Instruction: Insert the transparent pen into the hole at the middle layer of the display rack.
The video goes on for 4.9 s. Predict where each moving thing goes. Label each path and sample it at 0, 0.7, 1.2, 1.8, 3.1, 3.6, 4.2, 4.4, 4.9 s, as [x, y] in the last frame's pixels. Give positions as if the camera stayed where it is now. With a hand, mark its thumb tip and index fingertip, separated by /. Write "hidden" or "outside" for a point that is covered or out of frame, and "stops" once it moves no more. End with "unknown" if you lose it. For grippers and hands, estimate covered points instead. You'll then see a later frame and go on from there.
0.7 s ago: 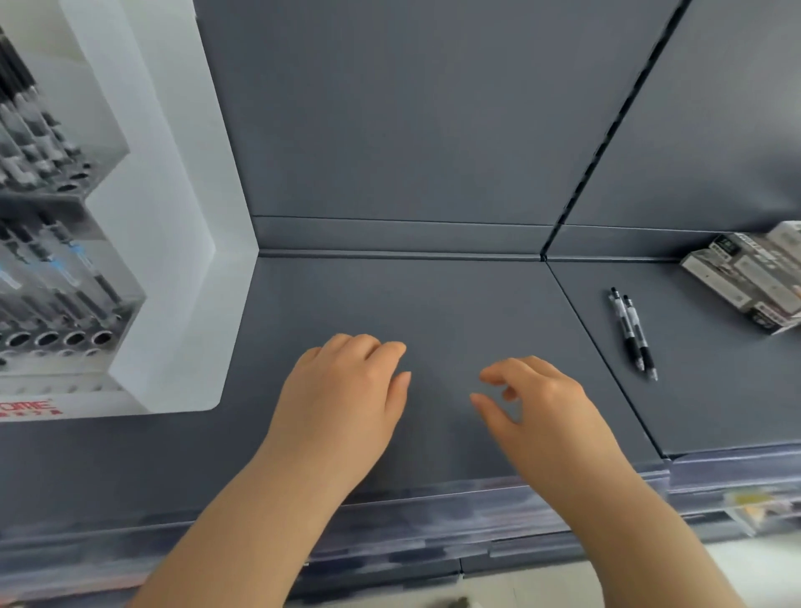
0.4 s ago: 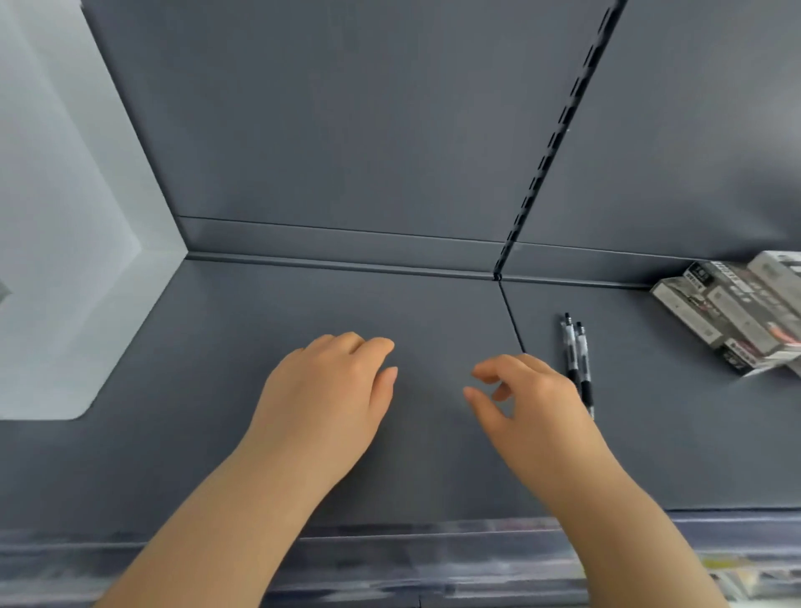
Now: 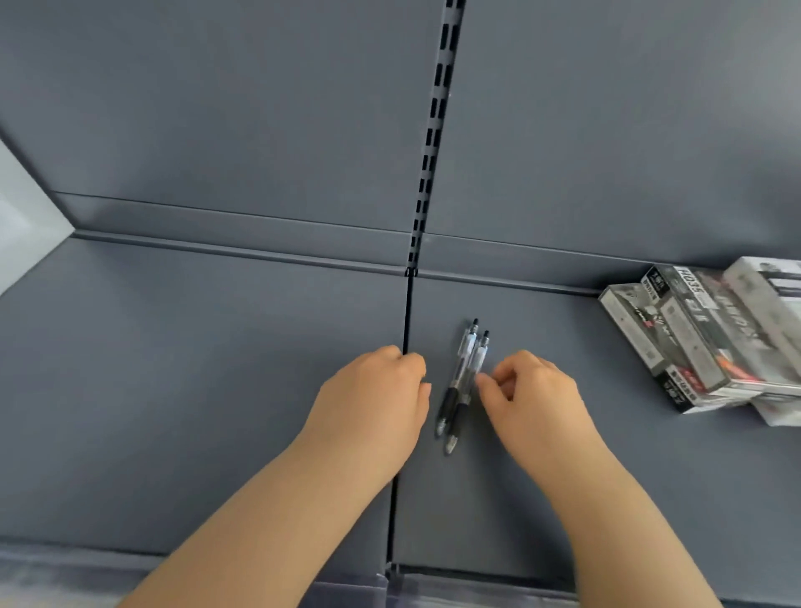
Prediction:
transparent pen with black grip: [457, 377] [454, 363] [438, 333] outside outside outside outside outside outside
transparent pen with black grip: [468, 392] [481, 390] [498, 331] [9, 391] outside outside outside outside outside
left hand: [431, 364]/[421, 367] [453, 352]/[441, 360] [453, 347]/[458, 280] outside outside outside outside outside outside
right hand: [480, 372]/[496, 384] [482, 356]/[504, 378] [487, 307]/[503, 297] [29, 323]/[47, 344] outside outside outside outside outside

